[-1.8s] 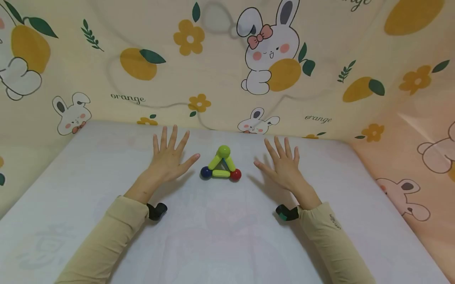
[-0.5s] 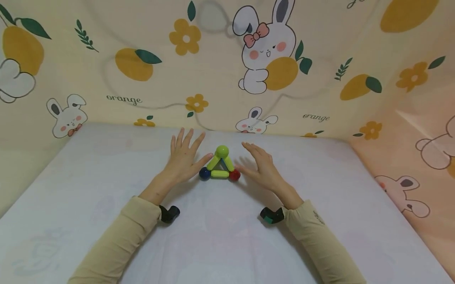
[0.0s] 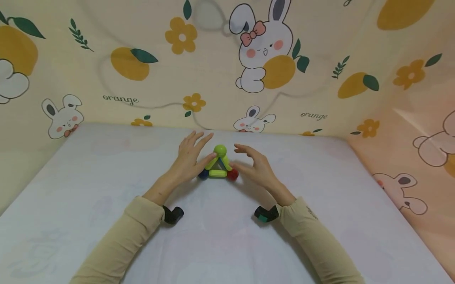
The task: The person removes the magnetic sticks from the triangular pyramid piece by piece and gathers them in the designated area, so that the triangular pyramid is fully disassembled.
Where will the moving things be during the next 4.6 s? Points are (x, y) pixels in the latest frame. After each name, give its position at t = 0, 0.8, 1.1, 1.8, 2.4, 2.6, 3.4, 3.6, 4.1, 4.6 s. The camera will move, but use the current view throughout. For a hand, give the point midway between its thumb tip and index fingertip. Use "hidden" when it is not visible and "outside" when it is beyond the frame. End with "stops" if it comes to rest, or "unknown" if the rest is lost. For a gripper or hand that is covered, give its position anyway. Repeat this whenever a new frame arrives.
green magnetic ball: (220, 151) (220, 150) (220, 151) (218, 148) (208, 146) (206, 146) (198, 146) (195, 148) (192, 150) (190, 153)
lime green magnetic stick: (211, 163) hidden hidden hidden (210, 162) (209, 162) (205, 161) (203, 162) stops
left hand: (218, 145) (226, 149) (227, 150) (224, 149) (215, 146) (213, 146) (205, 146) (202, 147) (198, 150) (196, 153)
right hand: (237, 155) (231, 159) (229, 160) (229, 161) (235, 160) (236, 158) (245, 153) (246, 152) (250, 153) (253, 155)

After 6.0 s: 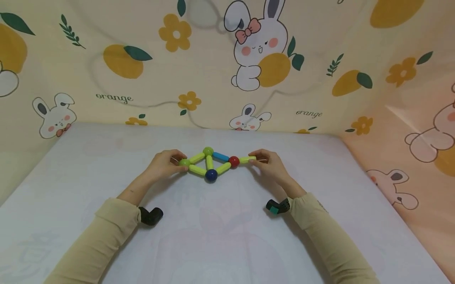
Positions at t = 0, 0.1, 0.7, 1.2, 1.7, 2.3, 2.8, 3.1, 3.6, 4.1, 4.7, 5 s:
right hand: (253, 158) (254, 159) (253, 159) (243, 151) (226, 152) (213, 157) (206, 163) (204, 165) (202, 169) (202, 170) (206, 162) (204, 156)

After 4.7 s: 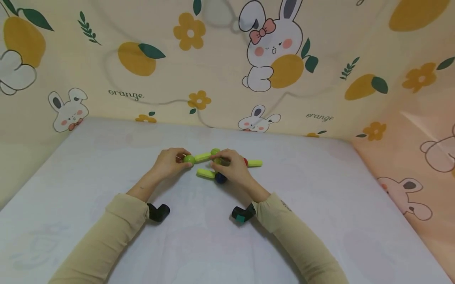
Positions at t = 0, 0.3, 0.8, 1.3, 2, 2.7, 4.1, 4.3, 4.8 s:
green magnetic ball: (189, 160) (190, 160) (189, 160) (189, 161) (189, 161) (182, 156) (173, 139) stops
left hand: (195, 160) (195, 160) (194, 160) (194, 160) (195, 160) (186, 155) (178, 137) stops
right hand: (214, 162) (212, 155) (207, 156) (207, 157) (210, 154) (219, 153) (233, 157) stops

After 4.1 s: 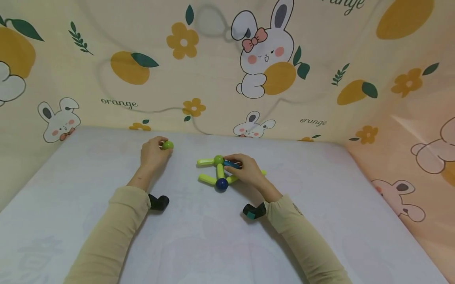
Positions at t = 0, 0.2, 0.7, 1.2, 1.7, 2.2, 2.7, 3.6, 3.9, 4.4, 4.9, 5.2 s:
lime green magnetic stick: (205, 163) (205, 163) (205, 163) (205, 163) (205, 163) (205, 163) (206, 163) (205, 162) (206, 162) (203, 164) (198, 166) (193, 165)
left hand: (173, 144) (174, 147) (175, 147) (174, 147) (187, 151) (198, 156) (203, 159) (208, 161) (208, 162) (205, 164) (200, 165) (195, 165)

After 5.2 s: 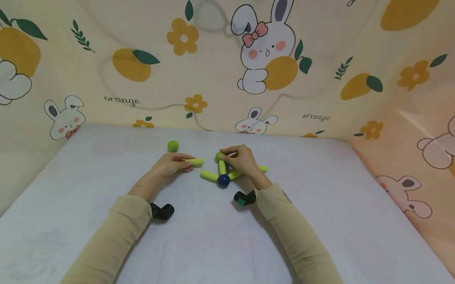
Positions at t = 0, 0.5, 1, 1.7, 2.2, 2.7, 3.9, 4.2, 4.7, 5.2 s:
lime green magnetic stick: (195, 162) (183, 161) (177, 161) stops
left hand: (197, 162) (186, 160) (178, 161) (175, 159) (174, 155) (191, 158) (209, 171) (210, 172) (208, 177) (210, 176)
right hand: (225, 154) (225, 154) (225, 154) (225, 154) (226, 153) (230, 157) (226, 178) (226, 178) (227, 175) (227, 175)

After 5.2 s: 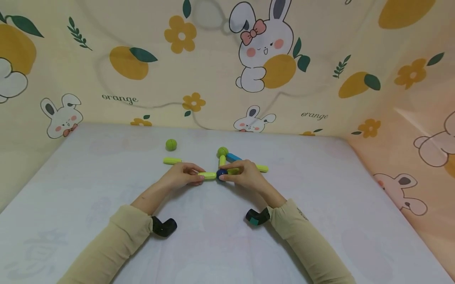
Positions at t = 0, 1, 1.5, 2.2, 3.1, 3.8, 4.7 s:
lime green magnetic stick: (207, 176) (203, 181) (187, 176) (175, 172) (170, 167) (172, 167) hidden
left hand: (208, 175) (202, 178) (188, 175) (175, 171) (169, 166) (169, 164) (192, 158)
right hand: (225, 173) (227, 172) (227, 172) (226, 172) (227, 174) (228, 180) (234, 177)

